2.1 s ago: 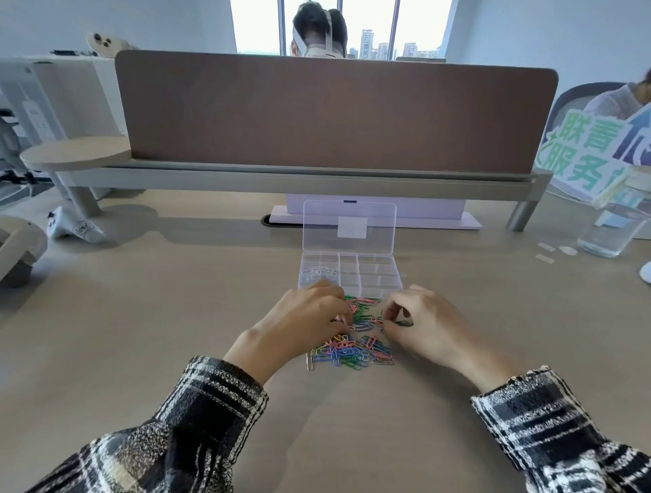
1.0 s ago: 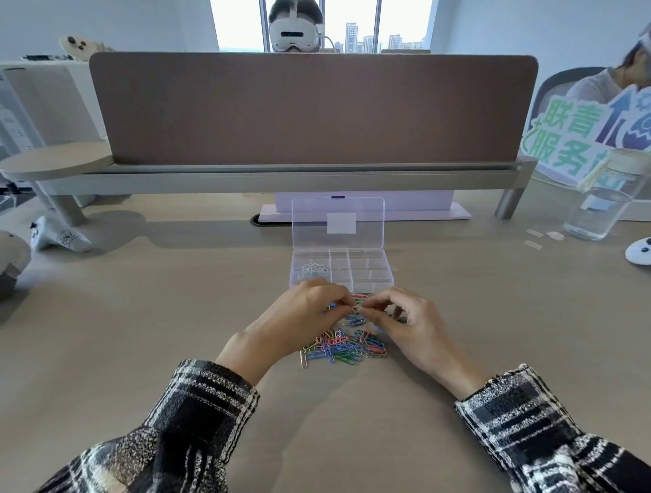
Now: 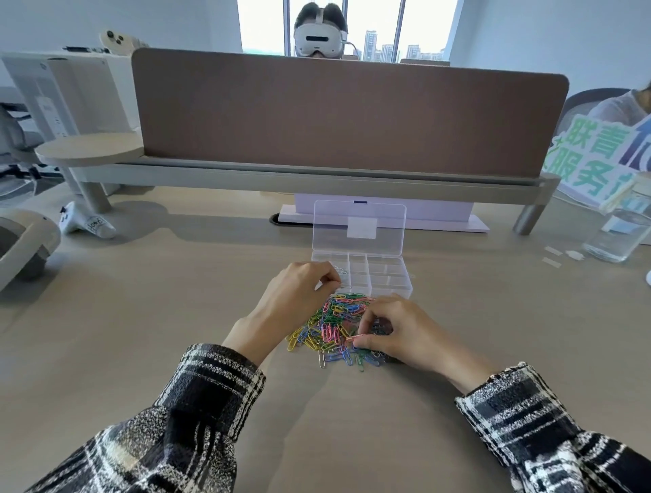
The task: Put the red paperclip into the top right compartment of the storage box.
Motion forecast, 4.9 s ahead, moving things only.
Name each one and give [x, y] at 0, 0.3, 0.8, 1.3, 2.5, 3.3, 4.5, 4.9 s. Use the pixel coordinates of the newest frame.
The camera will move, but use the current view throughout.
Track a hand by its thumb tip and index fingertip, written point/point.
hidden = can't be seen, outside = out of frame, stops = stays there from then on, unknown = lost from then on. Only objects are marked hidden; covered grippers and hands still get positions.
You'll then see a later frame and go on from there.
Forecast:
white paperclip: hidden hidden [363, 310] [367, 305] [330, 265] hidden hidden hidden
left hand: [333, 279]/[338, 282] [348, 293]/[351, 298] [359, 307]/[364, 307] [358, 305]/[364, 304] [322, 261]/[329, 261] [372, 344]/[369, 329] [380, 332]/[377, 329] [377, 329]/[374, 326]
right hand: [351, 342]/[362, 336] [361, 328]/[375, 325] [366, 316]/[373, 315] [371, 308]/[372, 304] [384, 319]/[373, 312] [378, 344]/[379, 337] [401, 315]/[393, 313] [405, 316]/[399, 316]

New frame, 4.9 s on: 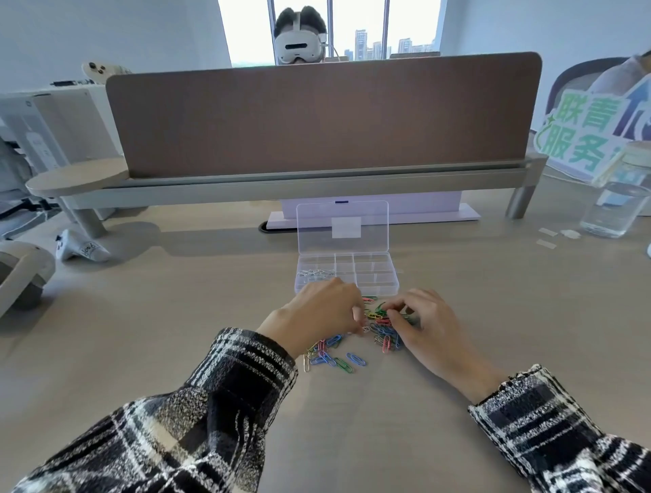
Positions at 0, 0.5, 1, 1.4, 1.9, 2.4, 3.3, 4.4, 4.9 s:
pile of colored paperclips: [368, 330] [368, 330] [368, 330] [368, 330] [368, 330] [336, 326] stops
left hand: [363, 328]/[360, 326] [366, 322]/[353, 315] [315, 261]/[316, 264] [316, 258]/[318, 257] [293, 312]/[303, 308] [331, 357]/[327, 312] [292, 349]/[290, 338] [318, 332]/[331, 331] [329, 316]/[331, 315]
right hand: [391, 313]/[383, 313] [393, 311]/[387, 313] [391, 313]/[387, 316] [389, 312]/[382, 312] [382, 311]/[373, 306] [363, 347]/[362, 319] [355, 313]/[353, 313] [352, 344]/[357, 343] [365, 331]/[364, 326]

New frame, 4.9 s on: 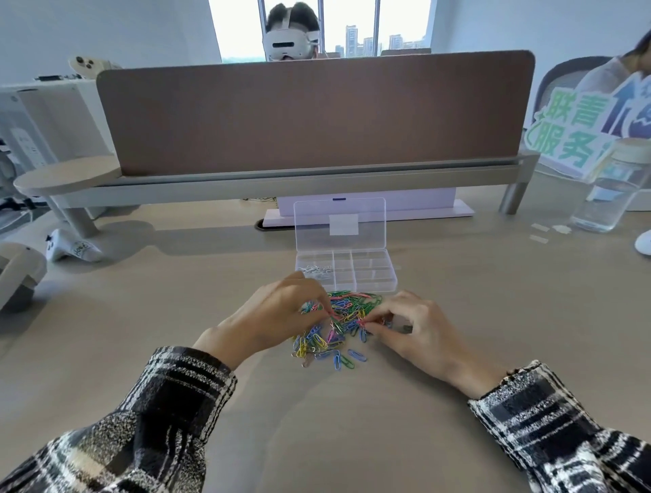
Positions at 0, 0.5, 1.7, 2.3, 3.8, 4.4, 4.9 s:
red paperclip: [361, 321] [360, 308] [376, 282] stops
red paperclip: hidden hidden hidden hidden [350, 326] [358, 317] [360, 317]
left hand: [330, 313]/[332, 312] [337, 304]/[340, 300] [372, 267]/[372, 266] [341, 336]/[327, 331] [347, 326]/[348, 321] [344, 317]/[346, 312] [343, 306]/[353, 309]
right hand: [366, 328]/[365, 323] [366, 310]/[361, 303] [394, 296]/[390, 300] [380, 330]/[372, 318] [354, 328]/[350, 322] [368, 316]/[361, 312] [366, 319]/[360, 316]

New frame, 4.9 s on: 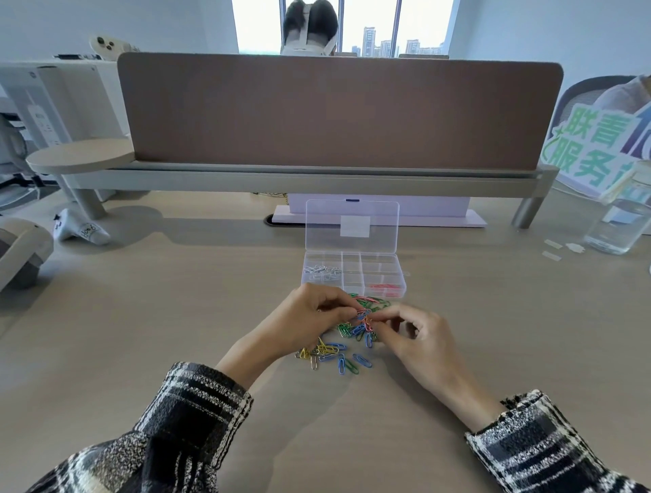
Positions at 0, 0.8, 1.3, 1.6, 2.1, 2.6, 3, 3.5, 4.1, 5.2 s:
red paperclip: [368, 322] [367, 320] [363, 322] [367, 322] [364, 317] [369, 322] [363, 319] [367, 314] [366, 305] [369, 300]
left hand: [352, 309]/[362, 313] [344, 301]/[357, 304] [345, 303]/[361, 306] [339, 298]/[362, 300] [350, 303]/[361, 296] [344, 301]/[360, 297] [338, 298]/[352, 297] [347, 300]/[359, 298] [350, 305]/[353, 307] [348, 310]/[352, 309]
right hand: [374, 324]/[368, 321] [378, 323]/[367, 319] [366, 326]/[365, 323] [374, 322]/[374, 325] [366, 321]/[368, 324] [374, 319]/[370, 309] [366, 315]/[356, 312] [368, 309]/[358, 303] [372, 307]/[365, 306] [377, 303]/[371, 303]

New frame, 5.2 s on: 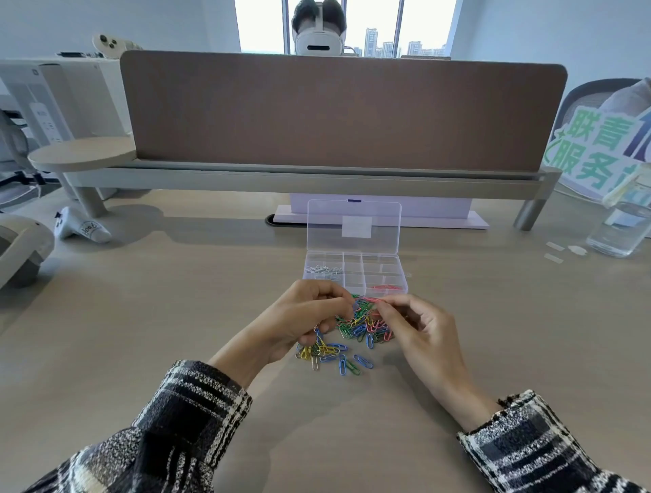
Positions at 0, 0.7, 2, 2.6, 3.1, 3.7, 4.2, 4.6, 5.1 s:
red paperclip: [371, 301] [369, 303] [367, 304] [374, 310] [380, 300] [383, 296] [386, 293] [386, 291] [390, 290]
blue paperclip: hidden [360, 301] [363, 311] [370, 310] [346, 288] [327, 271] [322, 252] [350, 250] [362, 255]
left hand: [350, 311]/[353, 310] [353, 307]/[355, 309] [356, 316]/[356, 317] [367, 317]/[360, 317] [344, 293]/[343, 294] [314, 270]/[320, 270] [312, 251]/[319, 249] [340, 246]/[346, 246] [370, 247]/[376, 246]
right hand: [379, 304]/[373, 304] [373, 308]/[368, 308] [371, 313]/[363, 308] [381, 305]/[382, 311] [390, 303]/[390, 306] [391, 301]/[386, 298] [391, 299]/[383, 289] [393, 298]/[387, 292] [399, 294]/[392, 297]

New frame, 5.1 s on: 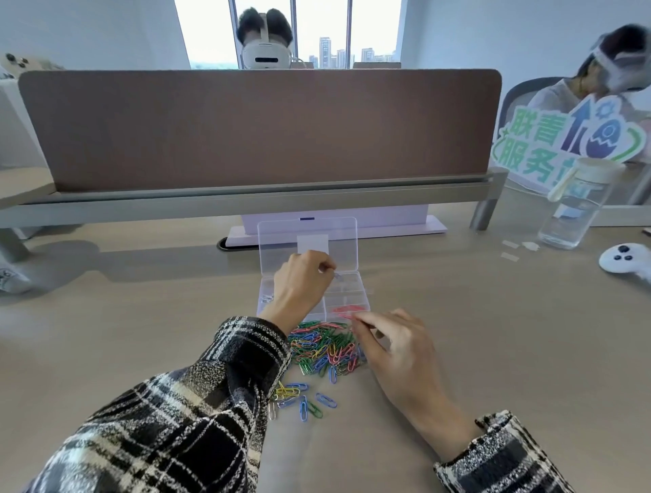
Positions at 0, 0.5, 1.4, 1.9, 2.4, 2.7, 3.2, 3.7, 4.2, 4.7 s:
red paperclip: [348, 317] [364, 292] [359, 292] [359, 292] [340, 314] stops
blue paperclip: [318, 278] [331, 281] hidden hidden [336, 297] stops
left hand: [327, 266]/[335, 265] [310, 270]/[322, 271] [332, 285]/[331, 286] [342, 286]/[340, 286] [285, 321]/[296, 317] [289, 343]/[297, 334] [292, 346]/[294, 344] [283, 335]/[287, 334] [298, 361]/[307, 353] [298, 352]/[298, 348]
right hand: [358, 320]/[352, 323] [365, 296]/[361, 294] [364, 295]/[358, 292] [366, 295]/[359, 292] [355, 302]/[348, 294] [370, 360]/[349, 344] [347, 355]/[345, 353] [347, 338]/[341, 337] [344, 350]/[330, 347] [335, 345]/[332, 342]

